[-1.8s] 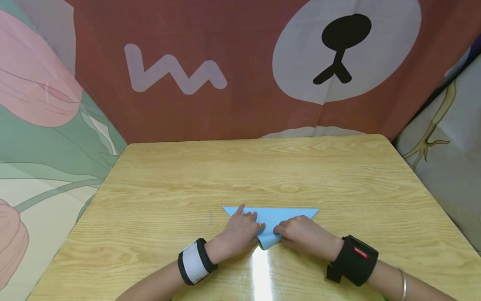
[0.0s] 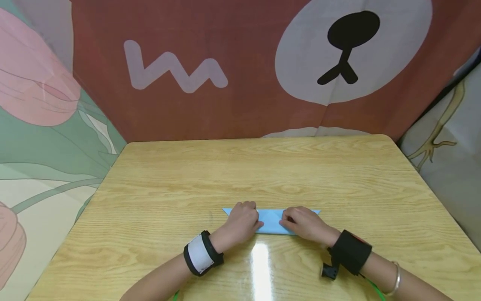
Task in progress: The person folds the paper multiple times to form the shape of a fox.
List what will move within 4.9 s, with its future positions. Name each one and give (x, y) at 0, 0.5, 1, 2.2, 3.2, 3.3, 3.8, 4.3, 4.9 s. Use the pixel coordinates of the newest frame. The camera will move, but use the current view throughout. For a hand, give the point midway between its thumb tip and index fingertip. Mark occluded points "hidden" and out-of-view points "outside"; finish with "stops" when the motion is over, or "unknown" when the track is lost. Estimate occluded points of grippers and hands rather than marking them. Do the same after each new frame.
light blue origami paper: (271, 222) (271, 221) (271, 220) (271, 221) (277, 224) (261, 214) (270, 218) stops
left hand: (260, 227) (259, 225) (259, 225) (260, 226) (280, 226) (284, 234) (284, 248) (280, 248) unknown

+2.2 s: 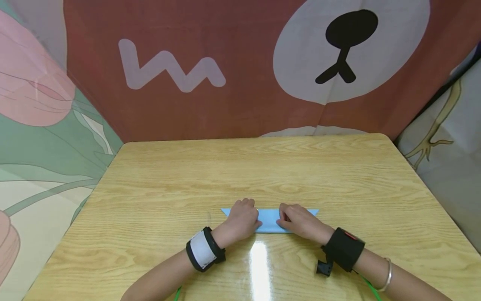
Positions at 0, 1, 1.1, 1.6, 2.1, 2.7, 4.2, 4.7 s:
light blue origami paper: (269, 221) (276, 224) (260, 214) (269, 218) (270, 220) stops
left hand: (259, 226) (279, 226) (282, 234) (283, 248) (279, 248) unknown

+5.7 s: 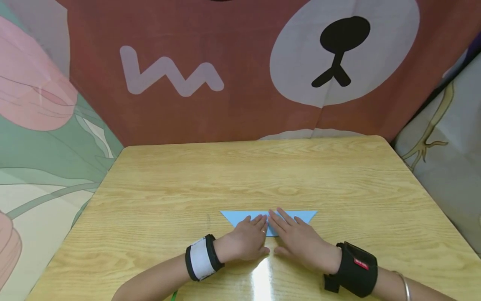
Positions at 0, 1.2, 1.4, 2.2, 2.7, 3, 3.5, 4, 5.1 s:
right hand: (273, 234) (273, 248) (274, 248) (282, 249) (287, 249) (288, 249) (288, 249) (288, 249) (294, 248)

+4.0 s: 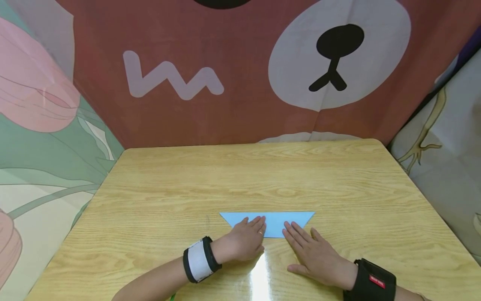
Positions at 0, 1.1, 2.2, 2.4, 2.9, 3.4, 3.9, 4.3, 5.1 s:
right hand: (286, 249) (292, 248) (298, 249) (297, 241) (300, 226) (298, 221) (296, 222) (297, 225) (293, 221)

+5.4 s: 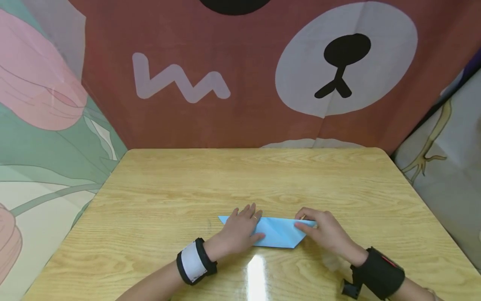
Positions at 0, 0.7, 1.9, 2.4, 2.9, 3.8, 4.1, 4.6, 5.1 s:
light blue origami paper: (271, 232) (273, 228) (276, 221) (275, 221) (273, 223) (273, 228) stops
left hand: (266, 225) (267, 222) (273, 211) (273, 211) (273, 209) (272, 210) stops
right hand: (297, 226) (303, 217) (298, 220) (299, 226) (297, 226) (292, 229) stops

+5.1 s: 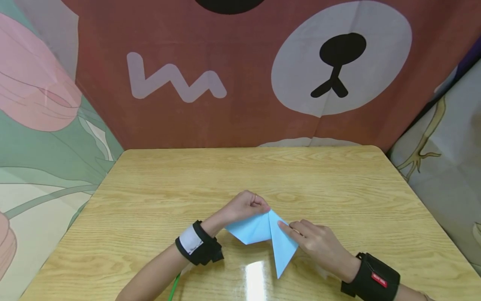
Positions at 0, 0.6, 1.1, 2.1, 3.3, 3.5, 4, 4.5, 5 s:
right hand: (288, 230) (287, 233) (288, 241) (278, 213) (278, 214) (278, 214) (279, 216) stops

